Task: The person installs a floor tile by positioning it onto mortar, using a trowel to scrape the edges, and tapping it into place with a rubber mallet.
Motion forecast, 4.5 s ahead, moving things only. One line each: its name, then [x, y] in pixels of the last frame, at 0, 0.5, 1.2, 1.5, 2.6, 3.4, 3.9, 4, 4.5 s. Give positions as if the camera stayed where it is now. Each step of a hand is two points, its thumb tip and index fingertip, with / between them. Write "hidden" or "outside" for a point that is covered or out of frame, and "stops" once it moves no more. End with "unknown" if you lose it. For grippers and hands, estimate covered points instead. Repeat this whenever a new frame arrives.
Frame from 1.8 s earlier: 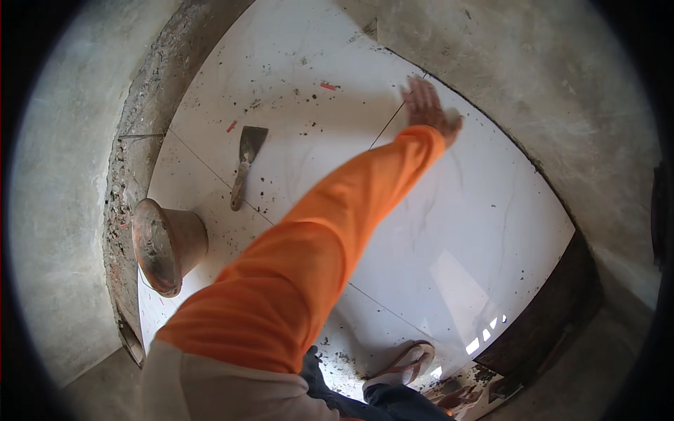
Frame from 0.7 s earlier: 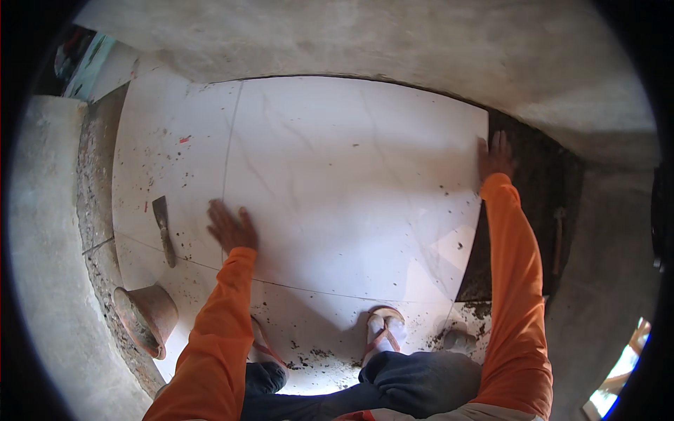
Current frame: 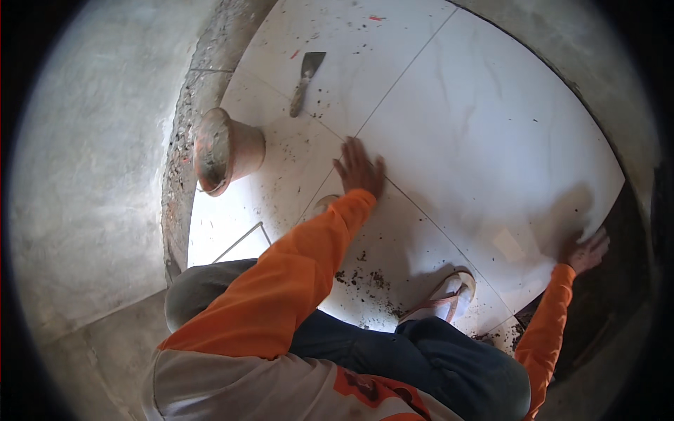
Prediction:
rubber mallet with wooden handle: [496, 357] [496, 357] [496, 357] [492, 354] [577, 317] [624, 232] [631, 232] [637, 253] [644, 246]
left hand: [384, 162]/[362, 140] [392, 145]/[366, 129] [422, 251]/[444, 230] [417, 226]/[443, 219] [407, 135]/[381, 113] [391, 132]/[370, 113] [408, 136]/[384, 115] unknown
right hand: [579, 223]/[599, 224] [551, 279]/[569, 274] [485, 312]/[511, 310] [469, 373]/[472, 380] [553, 330]/[543, 331] [611, 256]/[604, 249] [616, 250]/[608, 248] [621, 257]/[615, 254] [629, 253]/[622, 253]

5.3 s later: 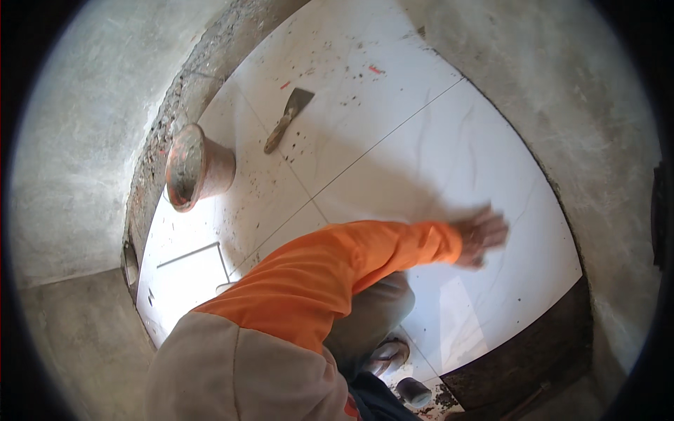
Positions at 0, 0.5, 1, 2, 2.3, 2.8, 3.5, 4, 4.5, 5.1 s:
rubber mallet with wooden handle: [414, 393] [445, 387] [477, 379] [482, 386] [482, 398] [443, 390] [438, 396] [536, 356] [472, 351] [576, 291]
left hand: [483, 259]/[504, 239] [278, 247]/[264, 225] [346, 253]/[354, 235] [325, 242]/[332, 223] [368, 245]/[377, 217] [388, 246]/[388, 243] [455, 172]/[459, 143] [356, 195]/[342, 168] [520, 301]/[513, 314] [395, 198]/[376, 166]
right hand: [462, 363]/[461, 363] [445, 381]/[445, 383] [439, 393]/[438, 400] [442, 400]/[440, 400] [445, 401]/[437, 405] [414, 396]/[406, 398] [415, 398]/[403, 397] [503, 370]/[493, 358] [426, 380]/[425, 375] [537, 318]/[522, 326]

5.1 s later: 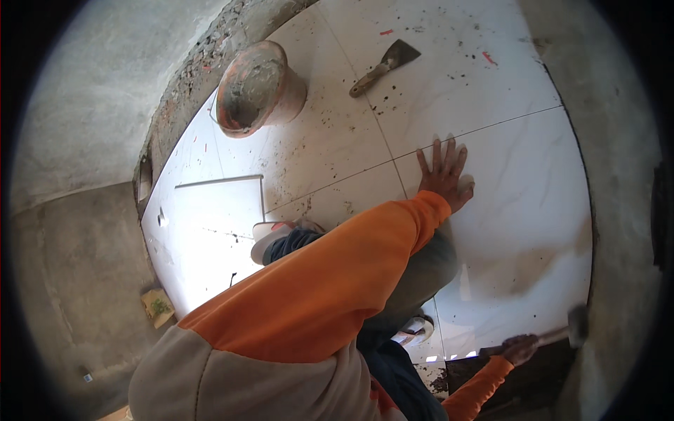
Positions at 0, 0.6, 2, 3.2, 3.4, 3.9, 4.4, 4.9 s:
metal putty knife with wooden handle: [384, 66] [384, 66] [384, 66] [388, 152] [386, 171] [409, 212] [399, 174] [423, 243]
rubber mallet with wooden handle: [577, 325] [586, 335] [554, 254] hidden hidden [403, 363] stops
left hand: [466, 185]/[459, 148] [457, 176]/[442, 143] [446, 179]/[428, 147] [384, 223]/[389, 211] [366, 248]/[376, 239] [344, 272]/[350, 270] [351, 269]/[356, 267] [354, 232]/[365, 222]
right hand: [542, 336]/[527, 338] [548, 343]/[533, 345] [528, 301]/[515, 313] [384, 170]/[403, 171] [398, 194]/[406, 195] [422, 246]/[430, 239] [410, 199]/[416, 200] [426, 275]/[436, 265]

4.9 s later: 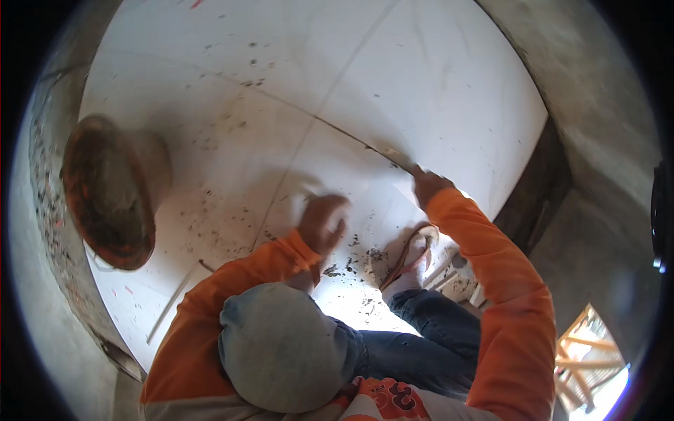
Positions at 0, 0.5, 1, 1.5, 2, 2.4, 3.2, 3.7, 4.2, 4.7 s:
metal putty knife with wooden handle: [405, 165] [555, 250] [534, 110] [531, 38] [514, 28] [521, 35] [516, 28] [513, 24] [502, 24] hidden
rubber mallet with wooden handle: [459, 260] [459, 260] [459, 260] [459, 260] [459, 260] [459, 260] [459, 260] [459, 260] [451, 269] [542, 172]
left hand: [340, 215]/[342, 197] [421, 247]/[434, 229] [399, 115]/[407, 99] [289, 62]/[264, 42] [295, 67]/[266, 42] [300, 64]/[272, 37] [298, 64]/[272, 37] [341, 8]/outside [507, 26]/[504, 5] unknown
right hand: [422, 187]/[419, 171] [538, 264]/[540, 258] [532, 124]/[530, 109] [533, 50]/[536, 49] [511, 42]/[516, 43] [516, 56]/[517, 48] [507, 37]/[512, 34] [514, 197]/[522, 194] [427, 282]/[433, 285] [525, 196]/[522, 194]

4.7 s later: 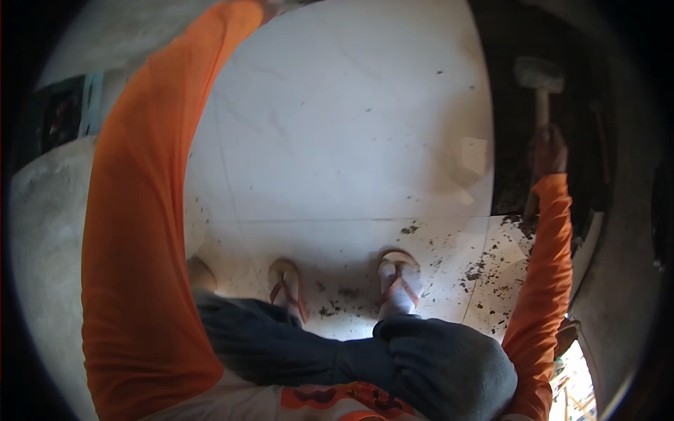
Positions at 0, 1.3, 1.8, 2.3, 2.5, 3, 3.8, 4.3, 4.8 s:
rubber mallet with wooden handle: [538, 75] [527, 71] [546, 72] [564, 69] [560, 75] [400, 198] [455, 232] [472, 255] [470, 239]
right hand: [543, 130]/[540, 127] [556, 115]/[550, 117] [551, 118]/[550, 115] [554, 112]/[551, 115] [550, 118]/[547, 121] [417, 240]/[427, 236] [454, 274]/[468, 276] [463, 296]/[474, 300] [462, 283]/[471, 283]

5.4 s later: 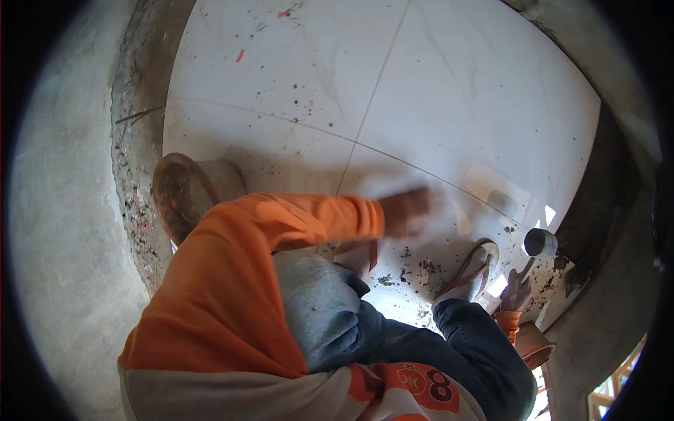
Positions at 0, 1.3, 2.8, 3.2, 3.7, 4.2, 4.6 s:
metal putty knife with wooden handle: [522, 9] [522, 9] outside [513, 244] [523, 273] stops
rubber mallet with wooden handle: [540, 243] [599, 287] [563, 243] [608, 268] [611, 237] [576, 139] [568, 120]
left hand: [417, 230]/[438, 211] [533, 282]/[544, 277] outside [506, 218]/[507, 207] [532, 124]/[535, 94] [515, 90]/[512, 59] [512, 78]/[500, 49]
right hand: [513, 271]/[512, 278] [577, 281]/[571, 278] [550, 265]/[540, 274] [589, 276]/[580, 279] [597, 243]/[585, 238] [560, 180]/[553, 182] [554, 155]/[546, 160]

